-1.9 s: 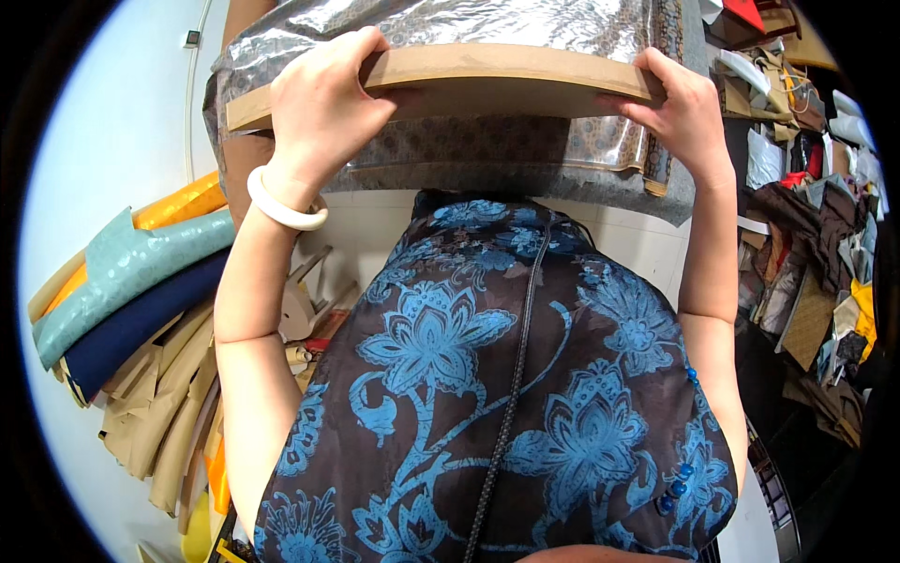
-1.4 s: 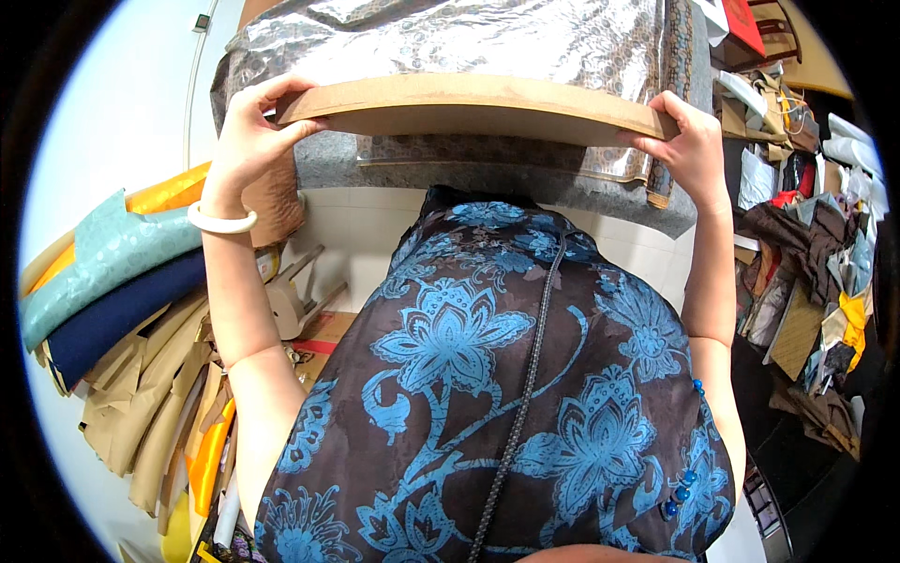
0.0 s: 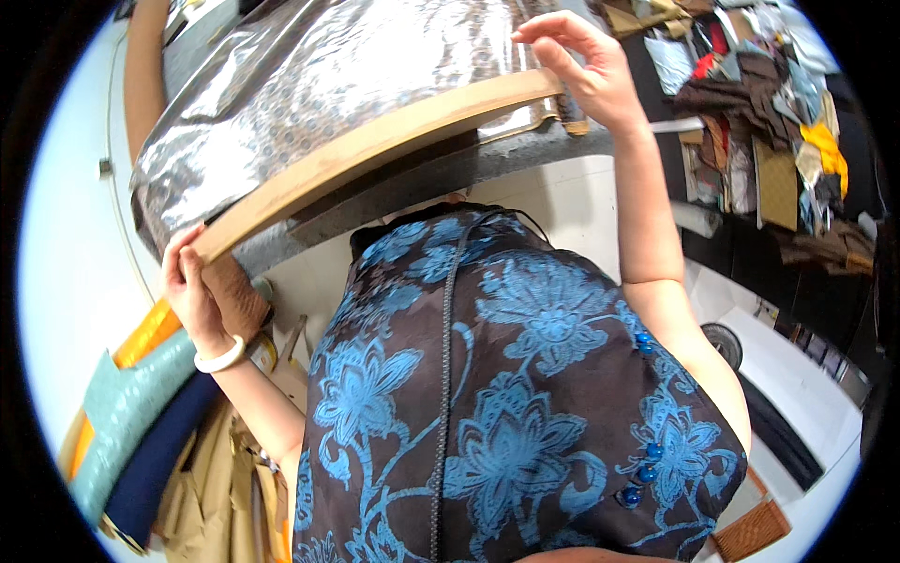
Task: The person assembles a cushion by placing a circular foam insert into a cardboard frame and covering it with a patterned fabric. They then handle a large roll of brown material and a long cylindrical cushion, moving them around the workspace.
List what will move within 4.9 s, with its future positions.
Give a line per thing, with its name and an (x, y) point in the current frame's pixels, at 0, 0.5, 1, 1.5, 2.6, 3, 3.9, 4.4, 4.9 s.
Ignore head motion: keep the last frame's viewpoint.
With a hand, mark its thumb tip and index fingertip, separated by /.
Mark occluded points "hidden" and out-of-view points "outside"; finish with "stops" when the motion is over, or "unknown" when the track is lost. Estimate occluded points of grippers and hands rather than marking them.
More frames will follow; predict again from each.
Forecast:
shallow cardboard tray: (387, 152) (362, 195) (339, 223) (361, 233) (368, 222) (347, 201) (320, 182) (303, 183) (355, 140)
left hand: (189, 245)/(192, 230) (157, 310)/(188, 260) (142, 338)/(172, 286) (147, 343)/(175, 287) (142, 317)/(175, 268) (133, 311)/(167, 267) (128, 297)/(157, 263) (137, 277)/(164, 246) (221, 260)/(232, 184)
right hand: (533, 49)/(520, 34) (489, 186)/(527, 127) (476, 217)/(500, 142) (484, 213)/(516, 142) (495, 197)/(523, 138) (464, 203)/(524, 121) (462, 192)/(503, 113) (345, 145)/(322, 43) (394, 138)/(381, 93)

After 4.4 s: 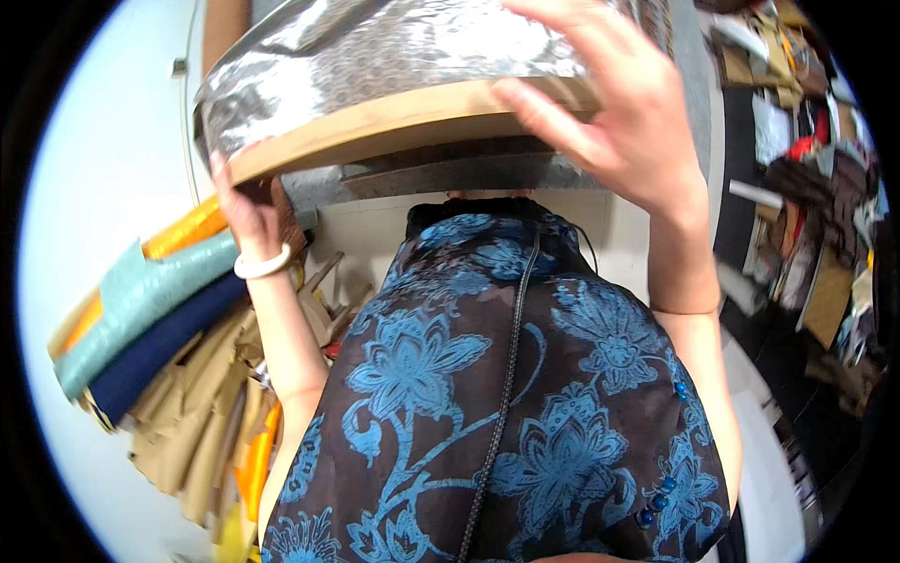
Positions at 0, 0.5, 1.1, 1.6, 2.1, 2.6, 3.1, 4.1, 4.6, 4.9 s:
shallow cardboard tray: (401, 127) (410, 141) (587, 110) (574, 110) (594, 108) (583, 112) (626, 128) (645, 152) stops
roll of patterned fabric: (655, 28) (655, 28) (655, 28) (799, 137) (786, 97) (762, 90) (722, 53) (727, 10) (699, 11) (698, 19)
left hand: (213, 161)/(249, 141) (318, 164)/(341, 103) (317, 115)/(332, 97) (306, 119)/(315, 102) (320, 119)/(329, 104) (328, 112)/(329, 101) (364, 103)/(366, 77) (680, 51)/(650, 20) (674, 51)/(654, 11) (694, 63)/(659, 20)
right hand: (510, 94)/(521, 10) (519, 108)/(520, 67) (693, 123)/(711, 126) (729, 132)/(735, 119) (760, 83)/(744, 80) (743, 88)/(734, 88) (684, 64)/(696, 59) (703, 86)/(698, 71) (741, 122)/(749, 108) outside

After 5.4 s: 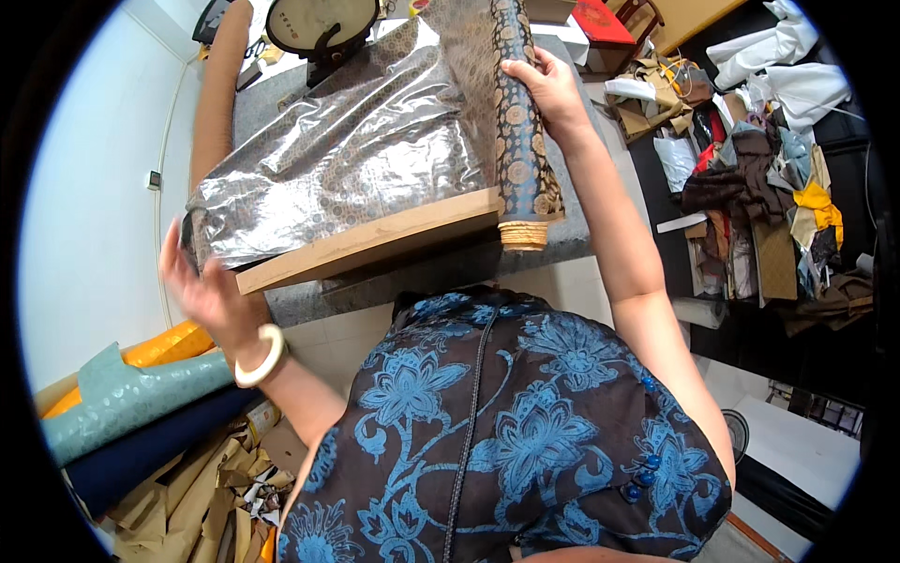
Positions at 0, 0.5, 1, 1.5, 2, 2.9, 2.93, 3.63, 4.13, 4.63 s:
shallow cardboard tray: (380, 239) (404, 229) (402, 226) (424, 199) (380, 186) (381, 193) (390, 183) (384, 196) (222, 133) (83, 213)
roll of patterned fabric: (517, 106) (576, 118) (584, 113) (615, 116) (558, 123) (453, 92) (542, 230) (435, 84) (441, 95) (445, 87)
left hand: (213, 255)/(172, 222) (260, 293)/(272, 268) (263, 288)/(272, 256) (307, 231)/(282, 207) (282, 198)/(255, 182) (564, 137)/(517, 122) (563, 137)/(514, 121) (545, 159)/(499, 126) (209, 144)/(176, 142) (71, 232)/(69, 251)
right hand: (505, 65)/(505, 54) (559, 58)/(546, 63) (569, 57)/(550, 55) (605, 69)/(584, 66) (539, 83)/(524, 91) (509, 163)/(503, 165) (510, 166)/(504, 168) (518, 225)/(530, 207) (522, 235)/(532, 213) (526, 244)/(539, 224)

